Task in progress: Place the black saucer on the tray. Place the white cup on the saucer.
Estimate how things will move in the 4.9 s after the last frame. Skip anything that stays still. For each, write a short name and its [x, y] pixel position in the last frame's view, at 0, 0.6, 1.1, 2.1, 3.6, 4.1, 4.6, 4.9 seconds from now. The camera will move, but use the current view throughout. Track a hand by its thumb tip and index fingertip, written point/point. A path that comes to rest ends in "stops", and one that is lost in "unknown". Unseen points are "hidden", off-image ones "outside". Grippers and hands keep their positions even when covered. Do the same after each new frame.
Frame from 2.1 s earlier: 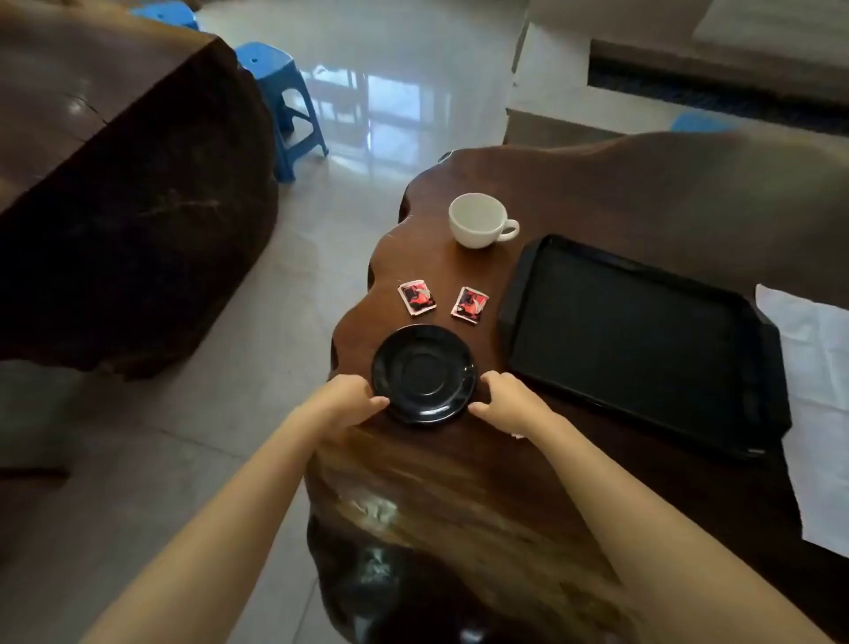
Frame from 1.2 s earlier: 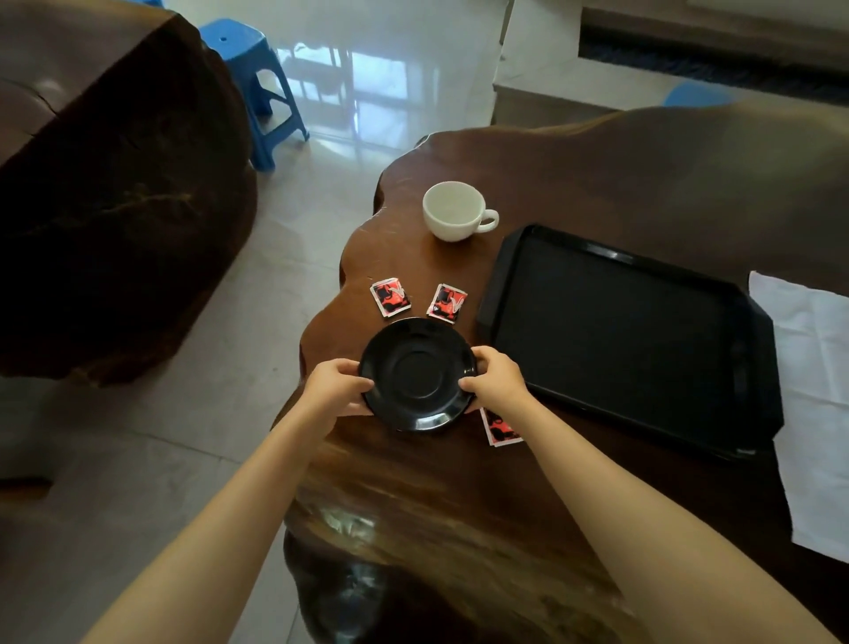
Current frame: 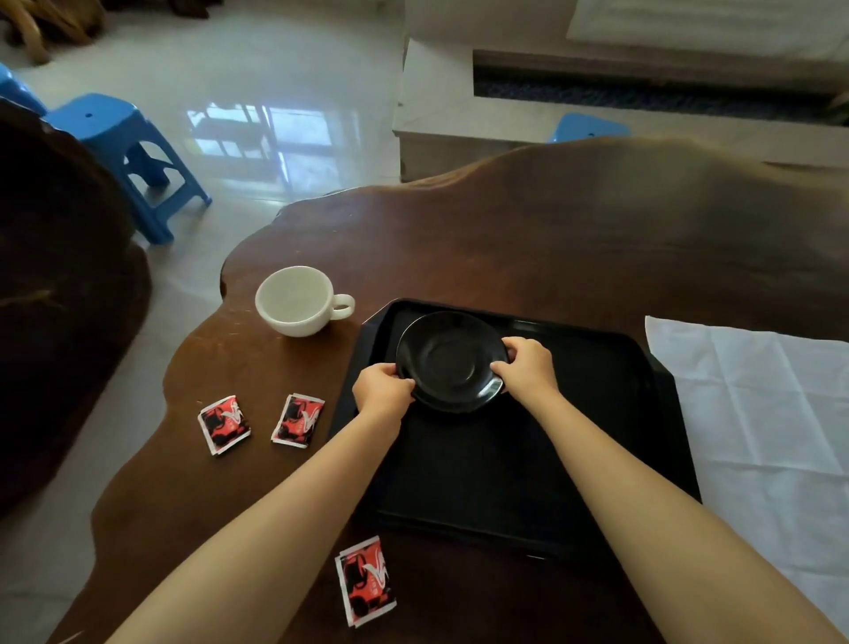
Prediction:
white cup: [296, 300] [296, 300] [296, 300] [298, 300] [451, 339] [452, 339] [457, 344] [457, 344]
left hand: [412, 385]/[407, 370] [414, 380]/[402, 365] [330, 349]/[330, 339] [296, 332]/[277, 286] [443, 378]/[432, 321] [423, 379]/[405, 314] [462, 372]/[451, 351] [646, 439]/[603, 404]
right hand: [492, 365]/[493, 350] [493, 360]/[499, 343] [431, 329]/[443, 295] [357, 299]/[354, 308] [504, 358]/[499, 347] [509, 375]/[514, 339] [599, 440]/[608, 390] [776, 522]/[774, 463]

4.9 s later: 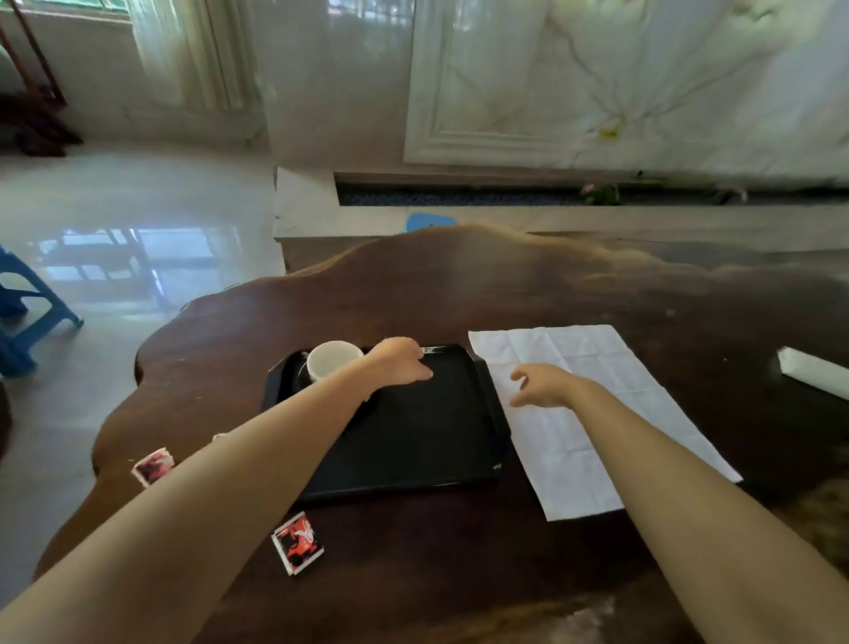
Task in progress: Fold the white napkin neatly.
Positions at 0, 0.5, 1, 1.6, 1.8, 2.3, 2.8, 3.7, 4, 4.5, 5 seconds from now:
white napkin: [590, 405] [590, 405] [590, 405] [584, 443] [587, 446] [573, 420] [599, 392] [623, 268] [608, 354] [603, 432] [565, 427]
left hand: [429, 366]/[415, 362] [582, 462]/[564, 438] [583, 544]/[573, 515] [543, 580]/[549, 574] [560, 586]/[575, 576] [567, 423]/[564, 414] [594, 362]/[593, 357] [630, 204]/[625, 192] [588, 377]/[598, 365] [574, 411]/[574, 408] [518, 358]/[519, 378]
right hand: [509, 399]/[512, 377] [629, 470]/[622, 447] [641, 527]/[638, 503] [681, 584]/[656, 550] [683, 579]/[677, 566] [739, 422]/[732, 427] [789, 355]/[779, 355] outside/[847, 228] [824, 363]/[806, 352] [776, 404]/[765, 402] [677, 361]/[675, 368]

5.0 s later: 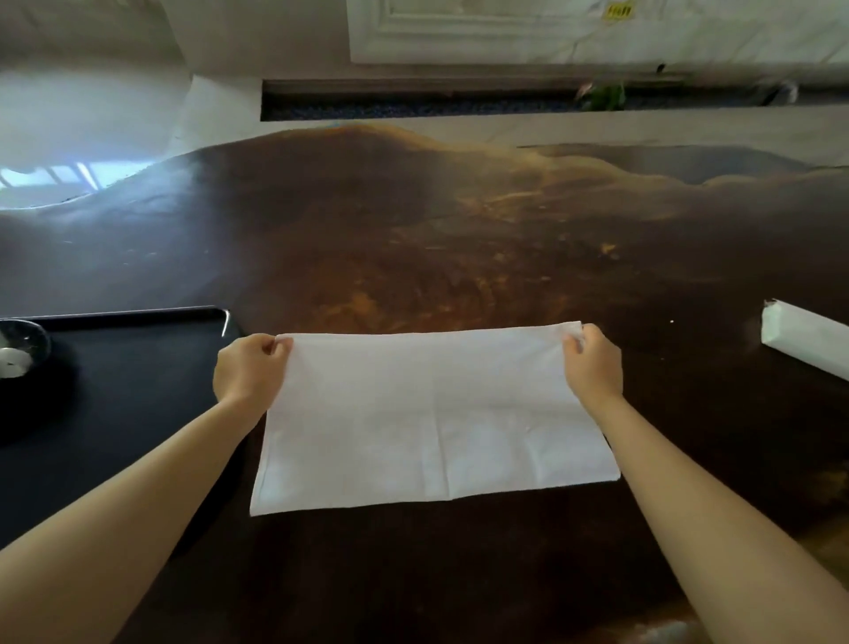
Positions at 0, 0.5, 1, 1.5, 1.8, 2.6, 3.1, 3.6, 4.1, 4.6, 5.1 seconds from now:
white napkin: [435, 416] [425, 421] [426, 420] [419, 418] [420, 415] [430, 416] [429, 420] [429, 418] [432, 415] [420, 401] [416, 403]
left hand: [280, 334]/[283, 367] [288, 349]/[278, 338] [368, 375]/[348, 340] [471, 391]/[453, 352] [421, 420]/[400, 374] [337, 432]/[313, 386] [271, 539]/[307, 483] [283, 502]/[296, 498] [286, 394]/[294, 408] [275, 377]/[276, 382] [364, 380]/[375, 335]
right hand: [571, 332]/[572, 343] [552, 342]/[573, 330] [420, 371]/[427, 335] [523, 373]/[536, 342] [522, 374]/[534, 343] [519, 425]/[531, 383] [550, 503]/[549, 454] [577, 516]/[569, 496] [593, 388]/[593, 392] [545, 356]/[554, 357] [433, 365]/[433, 335]

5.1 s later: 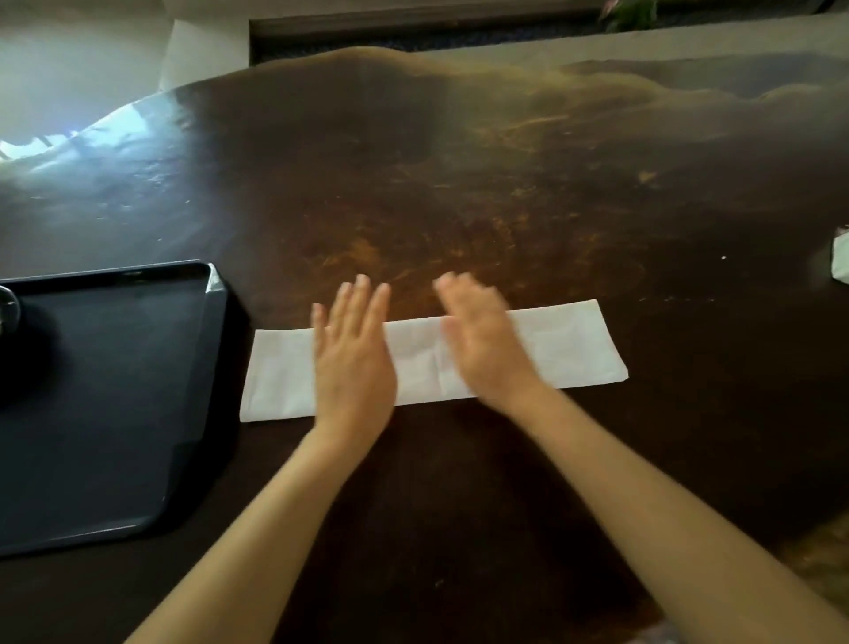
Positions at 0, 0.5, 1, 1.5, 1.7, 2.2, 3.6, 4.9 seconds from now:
white napkin: [427, 360] [422, 361] [426, 359] [427, 361] [430, 357] [426, 360] [391, 360] [394, 365]
left hand: [366, 335]/[375, 283] [377, 346]/[352, 305] [318, 353]/[286, 312] [355, 344]/[332, 299] [422, 368]/[413, 319] [427, 374]/[415, 324] [413, 371]/[414, 323] [278, 357]/[262, 328]
right hand: [444, 315]/[443, 281] [442, 348]/[438, 306] [529, 336]/[533, 297] [579, 322]/[600, 287] [588, 354]/[626, 346] [597, 314]/[606, 303] [440, 371]/[446, 314] [440, 373]/[445, 314]

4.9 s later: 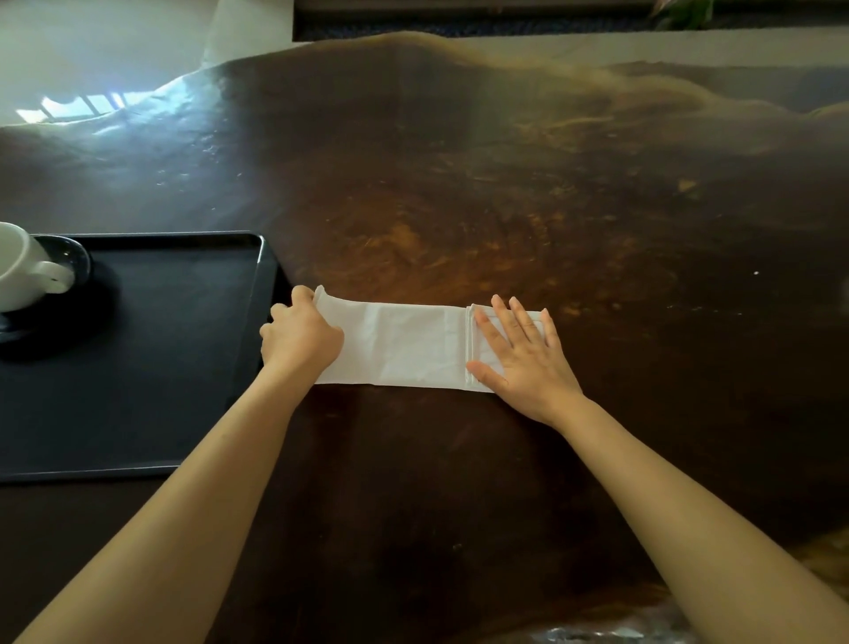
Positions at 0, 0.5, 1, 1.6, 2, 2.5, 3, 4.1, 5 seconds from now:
white napkin: [427, 347] [460, 346] [465, 348] [466, 358] [465, 375] [456, 394] [446, 390] [430, 340] [429, 349]
left hand: [321, 329]/[308, 300] [410, 302]/[408, 251] [445, 337]/[444, 307] [464, 361]/[458, 319] [460, 375]/[462, 359] [438, 409]/[453, 385] [423, 410]/[456, 383] [394, 316]/[381, 296] [406, 321]/[409, 288]
right hand: [470, 358]/[478, 303] [468, 357]/[478, 303] [470, 358]/[478, 304] [472, 372]/[488, 316] [502, 384]/[496, 346] [543, 457]/[502, 405] [504, 433]/[489, 416] [455, 315]/[458, 300] [429, 337]/[433, 292]

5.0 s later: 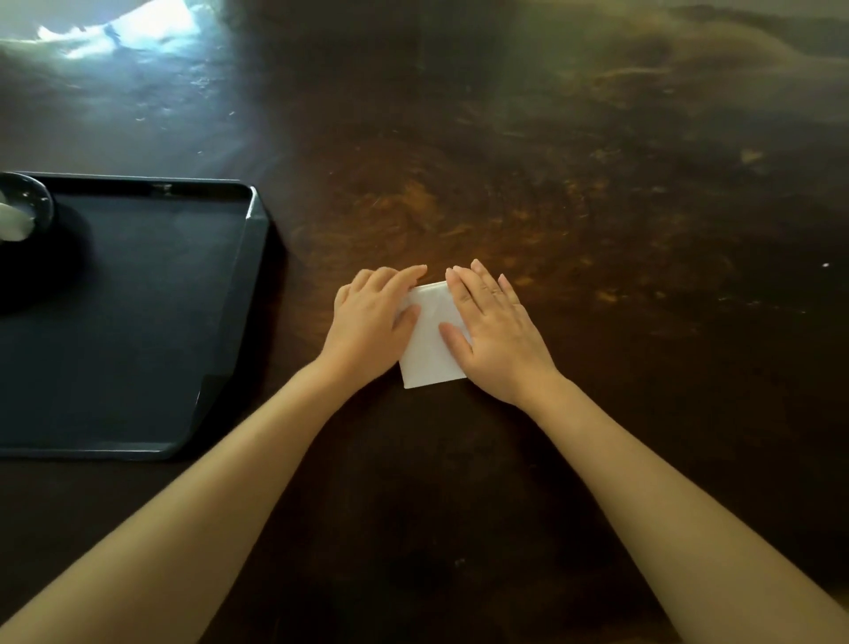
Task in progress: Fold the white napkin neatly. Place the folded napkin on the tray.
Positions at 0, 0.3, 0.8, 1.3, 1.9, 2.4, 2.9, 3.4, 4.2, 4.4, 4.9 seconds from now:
white napkin: [440, 332] [440, 332] [448, 335] [438, 340] [441, 340] [442, 344] [444, 306] [178, 254] outside outside [135, 256]
left hand: [415, 298]/[422, 260] [428, 292]/[430, 279] [419, 282]/[425, 290] [423, 292]/[414, 289] [430, 334]/[422, 284] [450, 300]/[440, 273] [425, 268]/[433, 266] [55, 144]/[126, 189] outside outside [81, 283]/[86, 240]
right hand: [441, 318]/[449, 266] [444, 315]/[452, 266] [467, 279]/[460, 277] [441, 333]/[446, 281] [449, 335]/[446, 283] [457, 336]/[454, 284] [490, 288]/[506, 297] [208, 151]/[238, 215] outside [22, 318]/[61, 319] [162, 280]/[206, 250]

